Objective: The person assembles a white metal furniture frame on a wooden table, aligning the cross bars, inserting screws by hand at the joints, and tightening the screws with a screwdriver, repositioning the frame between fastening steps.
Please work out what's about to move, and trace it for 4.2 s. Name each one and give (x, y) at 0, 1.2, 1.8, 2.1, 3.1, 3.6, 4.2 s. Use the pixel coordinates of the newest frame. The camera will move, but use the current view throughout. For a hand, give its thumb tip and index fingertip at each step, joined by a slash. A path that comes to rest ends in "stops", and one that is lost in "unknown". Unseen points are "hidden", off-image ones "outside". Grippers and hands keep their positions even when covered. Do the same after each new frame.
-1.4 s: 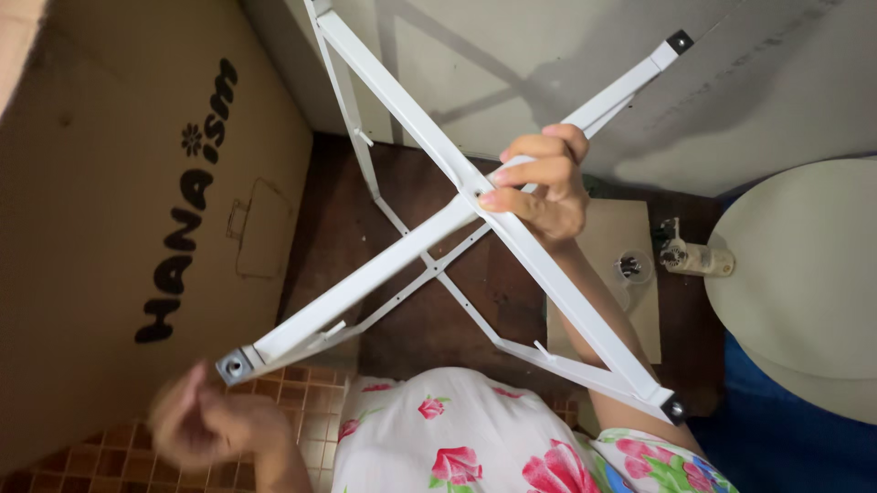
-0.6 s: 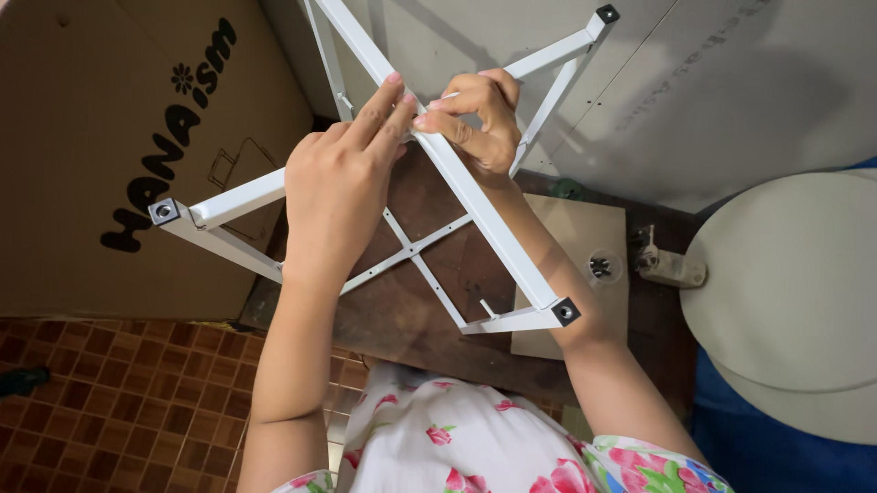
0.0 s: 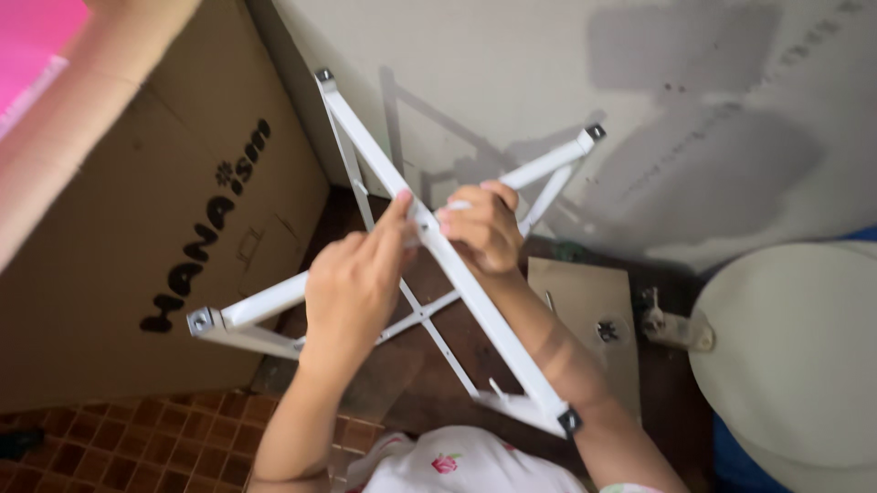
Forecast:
left hand: (410, 247)/(403, 219) (404, 251)/(404, 233) (402, 240)/(402, 226) (398, 240)/(401, 224) (408, 242)/(405, 243) stops
right hand: (427, 224)/(446, 225) (443, 245)/(452, 243) (438, 240)/(452, 241) (432, 235)/(446, 235) (604, 320)/(608, 317) (613, 315)/(609, 312) (603, 303)/(606, 304)

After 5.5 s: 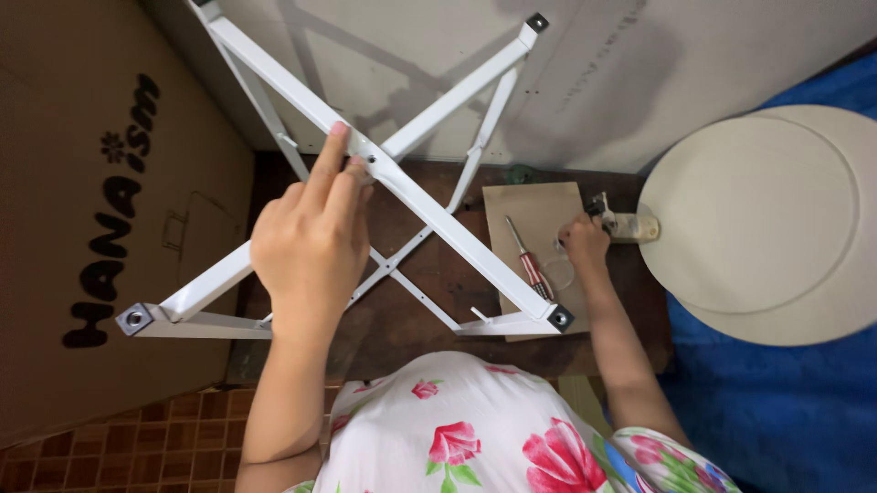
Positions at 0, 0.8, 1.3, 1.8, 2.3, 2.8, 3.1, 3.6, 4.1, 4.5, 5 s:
white metal cross frame: (373, 162) (373, 174) (374, 173) (375, 172) (377, 171) (377, 171) (379, 172) (378, 170) (366, 185) (368, 195) (373, 195)
small metal screw: hidden hidden hidden hidden (383, 175) (382, 172) (375, 170) (374, 167) (359, 178) (360, 184) (365, 186)
left hand: (357, 183)/(351, 175) (355, 198)/(351, 184) (349, 206)/(351, 184) (353, 204)/(353, 180) (353, 208)/(355, 176) (358, 203)/(354, 179) (341, 184)/(348, 180) (347, 170)/(344, 170) (354, 153)/(329, 180) (359, 170)/(324, 193) (378, 177)/(337, 178)
right hand: (567, 235)/(568, 236) (400, 200)/(393, 189) (389, 174)/(386, 169) (399, 179)/(397, 174) (393, 181)/(395, 171) (436, 171)/(403, 161) (451, 171)/(401, 166) (460, 181)/(415, 164) (570, 248)/(565, 234) (568, 248)/(570, 243) (564, 241)/(563, 236)

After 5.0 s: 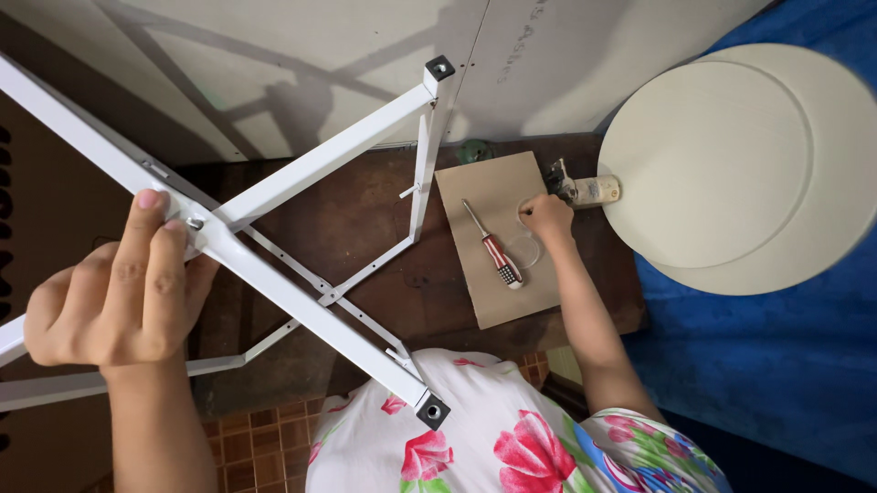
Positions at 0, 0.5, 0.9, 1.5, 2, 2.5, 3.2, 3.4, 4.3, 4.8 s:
white metal cross frame: (208, 231) (194, 226) (193, 228) (174, 259) (179, 263) stops
small metal screw: (195, 223) (179, 219) (180, 221) (154, 251) (158, 252) (161, 254) (159, 249) stops
small metal nut: hidden hidden hidden (131, 253) (138, 262) (153, 254) (150, 252) (154, 250) (148, 249) (145, 250)
left hand: (206, 210)/(155, 220) (176, 212)/(142, 212) (148, 222)/(141, 214) (131, 244)/(103, 241) stops
right hand: (522, 216)/(521, 211) (525, 207)/(523, 204) (542, 175)/(541, 171) (140, 242)/(121, 231) (149, 258)/(132, 251) (165, 244)/(145, 246) (161, 250)/(136, 241) (162, 251)/(146, 240) (155, 248)/(147, 234) (149, 260)/(144, 239)

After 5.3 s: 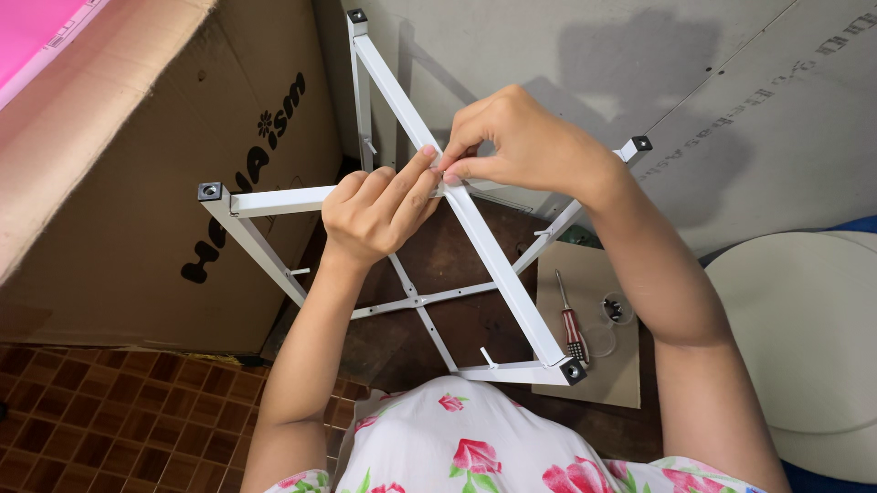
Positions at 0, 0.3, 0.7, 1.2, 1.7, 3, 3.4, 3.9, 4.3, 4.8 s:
white metal cross frame: (454, 190) (451, 189) (451, 190) (451, 191) (452, 194) (450, 188) (451, 187) (450, 183) (450, 174) (449, 169)
left hand: (430, 168)/(424, 162) (429, 169)/(420, 163) (432, 170)/(422, 162) (429, 170)/(421, 161) (429, 168)/(420, 164) (434, 171)/(422, 162) (433, 170)/(420, 164) (429, 171)/(423, 162) (439, 190)/(438, 157) (425, 166)/(436, 150)
right hand: (447, 177)/(443, 167) (445, 174)/(443, 157) (455, 175)/(445, 162) (452, 178)/(442, 167) (446, 181)/(446, 164) (464, 182)/(448, 160) (461, 183)/(459, 164) (493, 138)/(495, 108) (598, 269)/(604, 258) (519, 371)/(521, 358)

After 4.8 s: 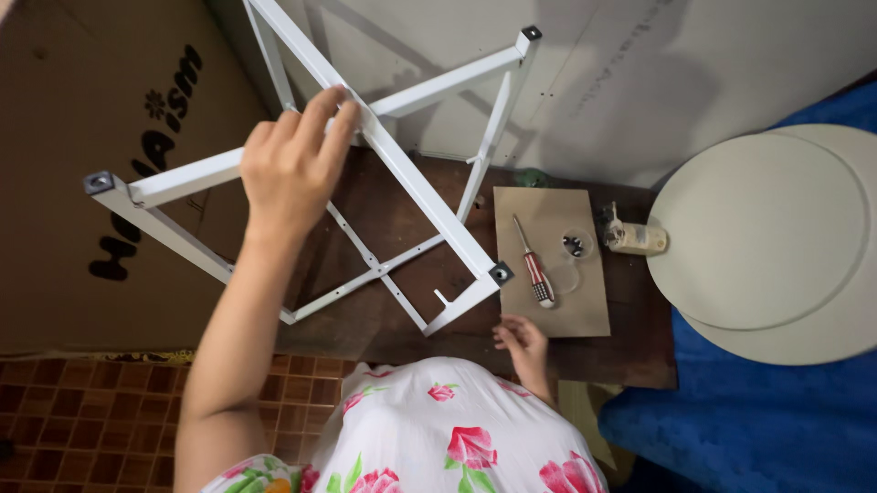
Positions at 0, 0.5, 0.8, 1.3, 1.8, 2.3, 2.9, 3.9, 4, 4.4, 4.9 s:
white metal cross frame: (366, 120) (382, 143) (339, 116) (313, 244) (427, 222) (458, 226) (379, 208) (400, 206) (404, 207) (414, 204) (440, 209)
red-handled screwdriver: (533, 264) (533, 264) (533, 264) (533, 264) (533, 264) (533, 264) (533, 264) (533, 264) (521, 251) (529, 251) (446, 244)
left hand: (341, 122)/(345, 101) (352, 127)/(358, 125) (306, 79)/(306, 75) (173, 149)/(144, 149) (265, 210)/(251, 216) (357, 239)/(353, 244) (391, 254)/(389, 258) (391, 257)/(390, 258) (391, 256)/(390, 257) (388, 260)/(393, 255) (393, 265)/(399, 257)
right hand: (502, 330)/(503, 317) (494, 341)/(492, 333) (463, 328)/(457, 314) (466, 268)/(477, 247) (603, 223)/(641, 220) (536, 210)/(552, 167) (349, 143)/(340, 116) (511, 252)/(512, 231) (512, 281)/(519, 251) (529, 271)/(537, 251) (460, 252)/(473, 235)

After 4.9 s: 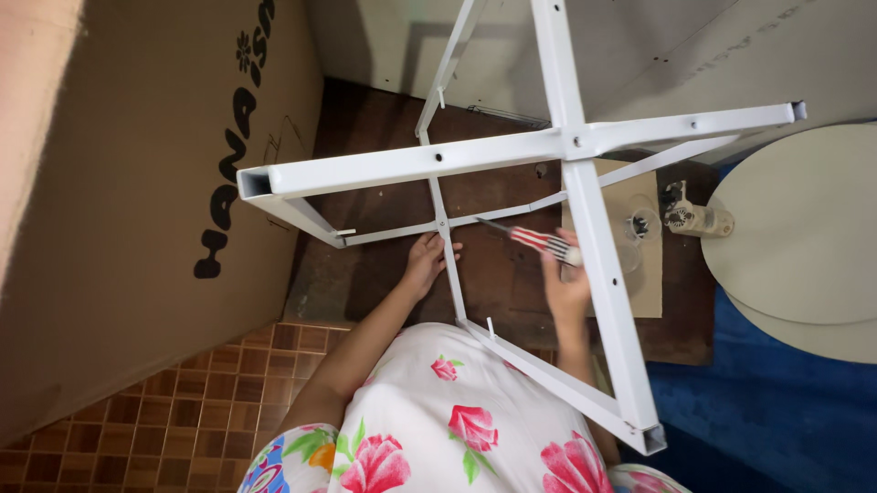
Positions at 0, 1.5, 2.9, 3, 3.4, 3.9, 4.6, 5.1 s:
white metal cross frame: (500, 185) (503, 187) (498, 181) (496, 178) (499, 174) (497, 169) stops
red-handled screwdriver: (532, 240) (467, 221) (451, 210) (452, 206) (449, 212) (454, 206) (451, 208) (456, 215)
right hand: (545, 250)/(565, 236) (464, 231)/(466, 211) (446, 214)/(441, 187) (447, 209)/(447, 183) (443, 213)/(446, 196) (453, 219)/(465, 193) (449, 216)/(467, 198) (463, 216)/(466, 195)

